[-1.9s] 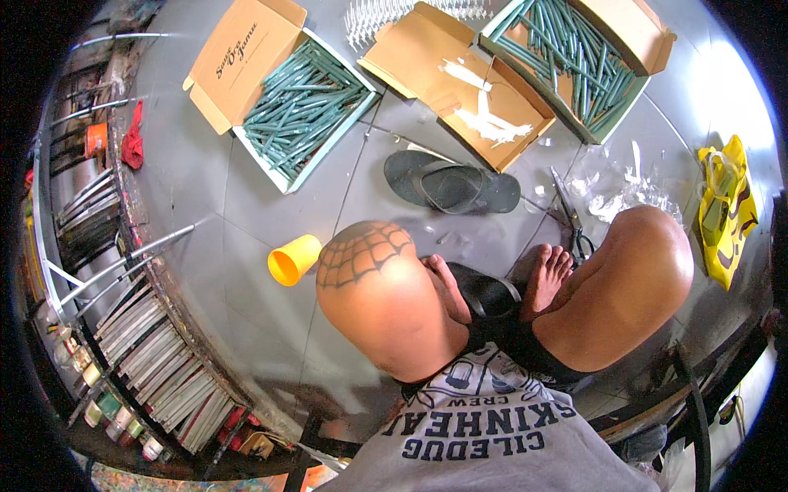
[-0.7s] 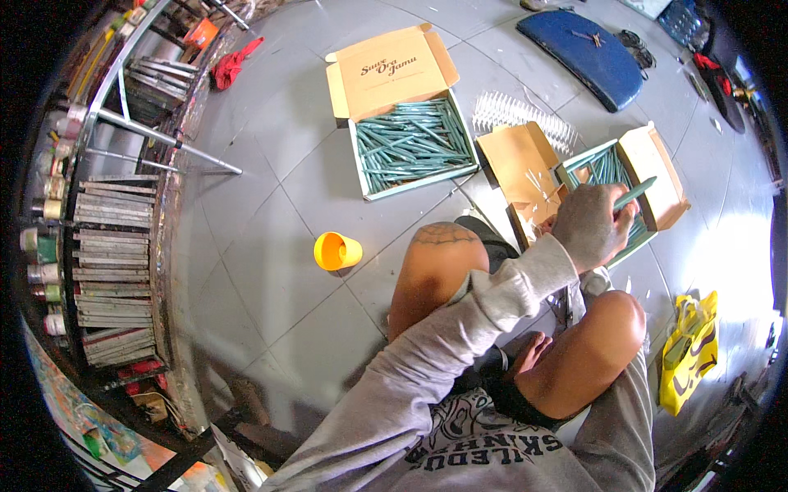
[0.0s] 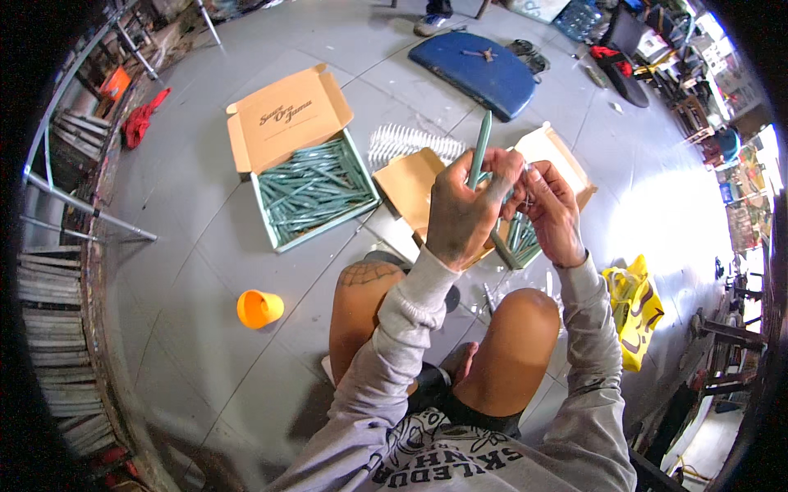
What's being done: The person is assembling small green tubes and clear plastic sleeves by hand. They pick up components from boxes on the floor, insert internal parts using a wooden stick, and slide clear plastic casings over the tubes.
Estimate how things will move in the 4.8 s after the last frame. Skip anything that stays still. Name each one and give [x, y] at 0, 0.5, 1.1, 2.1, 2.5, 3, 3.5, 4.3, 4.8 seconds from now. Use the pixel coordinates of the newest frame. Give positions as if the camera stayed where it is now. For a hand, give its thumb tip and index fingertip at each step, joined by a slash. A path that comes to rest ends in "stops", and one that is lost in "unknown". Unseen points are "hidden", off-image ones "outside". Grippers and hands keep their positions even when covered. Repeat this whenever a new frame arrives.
green pen tube: [480, 150] [470, 151] [470, 150] [483, 157] [459, 161] [497, 183] [500, 197] [521, 223] [514, 221]
clear plastic strip with white print: [522, 172] [518, 179] [512, 188] [531, 194] [523, 198] [522, 196] [526, 196] [545, 215] [541, 218]
left hand: [516, 158]/[510, 164] [511, 164]/[509, 171] [498, 155]/[499, 166] [516, 168]/[521, 185] [507, 163]/[502, 170] [542, 204]/[540, 210] [550, 224]/[544, 216] [566, 248]/[563, 243] [556, 244]/[556, 236]
right hand: [533, 174]/[518, 179] [519, 189]/[515, 195] [523, 219]/[515, 225] [547, 210]/[527, 228] [547, 214]/[532, 229] [575, 221]/[551, 233] [571, 233]/[560, 230] [557, 254]/[558, 248] [563, 258]/[556, 247]

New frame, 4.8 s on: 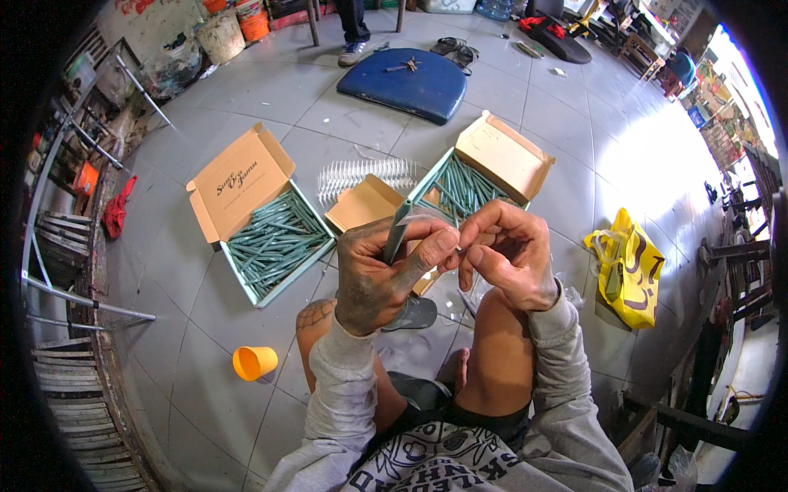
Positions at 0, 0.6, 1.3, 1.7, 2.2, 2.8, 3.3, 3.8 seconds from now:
clear plastic strip with white print: [431, 220] [441, 223] [450, 238] [451, 239] [431, 221] [412, 218] stops

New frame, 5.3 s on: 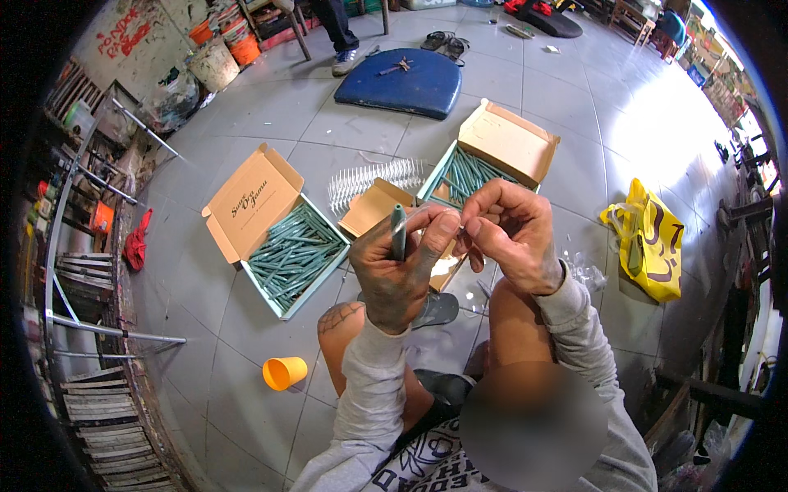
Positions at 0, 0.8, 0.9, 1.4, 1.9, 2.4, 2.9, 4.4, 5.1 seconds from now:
green pen tube: [399, 234] [382, 258] [393, 261] [401, 265] [411, 264] [428, 263] [410, 260] [445, 257] [442, 250]
clear plastic strip with white print: [433, 214] [400, 233] [405, 251] [414, 256] [426, 261] [441, 270] [422, 260] [511, 272] [505, 252]
left hand: [447, 223]/[444, 216] [425, 217]/[420, 207] [431, 222]/[424, 213] [439, 223]/[431, 216] [444, 223]/[438, 218] [462, 228]/[452, 213] [438, 225]/[440, 217] [502, 284]/[495, 264] [498, 265]/[492, 247]
right hand: [468, 223]/[466, 220] [469, 227]/[478, 214] [464, 226]/[473, 215] [462, 223]/[476, 209] [462, 224]/[476, 213] [468, 229]/[478, 222] [467, 230]/[481, 216] [507, 254]/[520, 245] [510, 243]/[517, 239]

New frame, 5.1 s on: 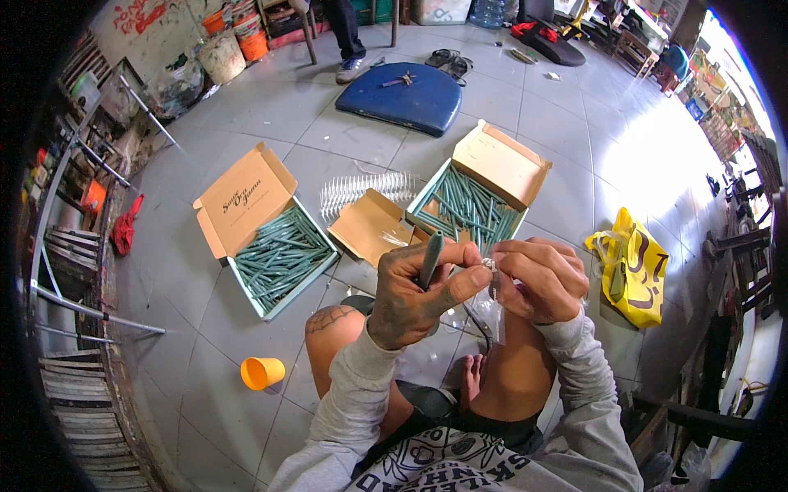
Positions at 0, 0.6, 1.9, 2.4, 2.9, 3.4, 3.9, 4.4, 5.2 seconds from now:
green pen tube: [430, 262] [429, 254] [422, 285] [423, 296] [417, 296] [436, 297] [392, 248] [397, 245] [393, 240]
clear plastic strip with white print: [490, 268] [487, 256] [486, 256] [483, 254] [467, 272] [471, 271] [455, 253] [454, 237] [461, 230]
left hand: [483, 280]/[478, 263] [476, 262]/[470, 233] [466, 267]/[466, 250] [461, 269]/[464, 260] [450, 274]/[455, 266] [457, 273]/[463, 266] [445, 255]/[441, 242] [448, 255]/[449, 228] [446, 240]/[443, 222]
right hand: [496, 259]/[502, 256] [492, 257]/[499, 252] [497, 247]/[511, 239] [490, 257]/[477, 261] [478, 278]/[474, 274] [475, 270]/[477, 269] [471, 260]/[464, 261] [469, 251]/[464, 245] [471, 246]/[473, 231]

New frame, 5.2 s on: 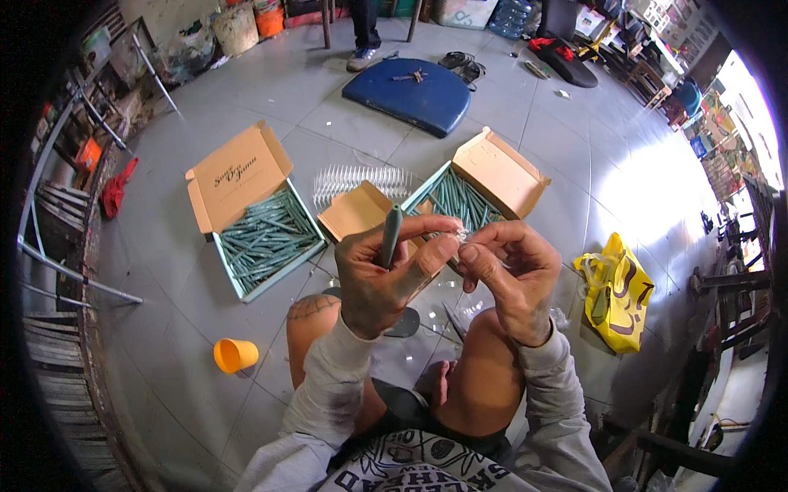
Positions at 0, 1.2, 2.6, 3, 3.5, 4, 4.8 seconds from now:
green pen tube: [390, 237] [381, 225] [501, 271] [488, 286] [497, 320] [506, 320] [503, 317]
clear plastic strip with white print: [462, 236] [461, 240] [620, 254] [526, 344] [522, 334] [519, 326] [508, 325]
left hand: [445, 245]/[444, 226] [435, 229]/[442, 219] [450, 252]/[471, 255] [448, 255]/[467, 255] [482, 289]/[489, 289] [492, 296]/[502, 292] [493, 298]/[500, 296]
right hand: [470, 254]/[473, 238] [466, 258]/[476, 254] [629, 275]/[614, 248] [518, 375]/[533, 358] [477, 400]/[491, 395] [520, 347]/[522, 348] [513, 341]/[511, 345]

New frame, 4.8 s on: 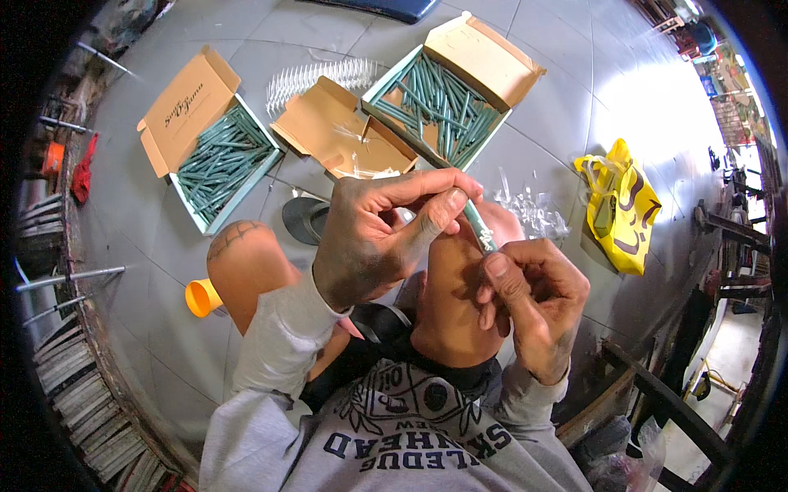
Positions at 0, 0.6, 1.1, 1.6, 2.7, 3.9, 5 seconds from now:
green pen tube: [478, 226] [479, 228] [478, 225] [480, 231] [481, 231] [475, 234] [460, 240]
left hand: [459, 198]/[473, 195] [463, 209]/[477, 202] [455, 219]/[470, 197] [461, 222]/[471, 212] [467, 222]/[476, 204] [460, 237]/[473, 219] [463, 236]/[459, 209]
right hand: [494, 262]/[492, 267] [493, 259]/[490, 268] [492, 256]/[491, 265] [493, 258]/[491, 268] [500, 249]/[501, 275] [490, 247]/[500, 270] [485, 262]/[499, 282]

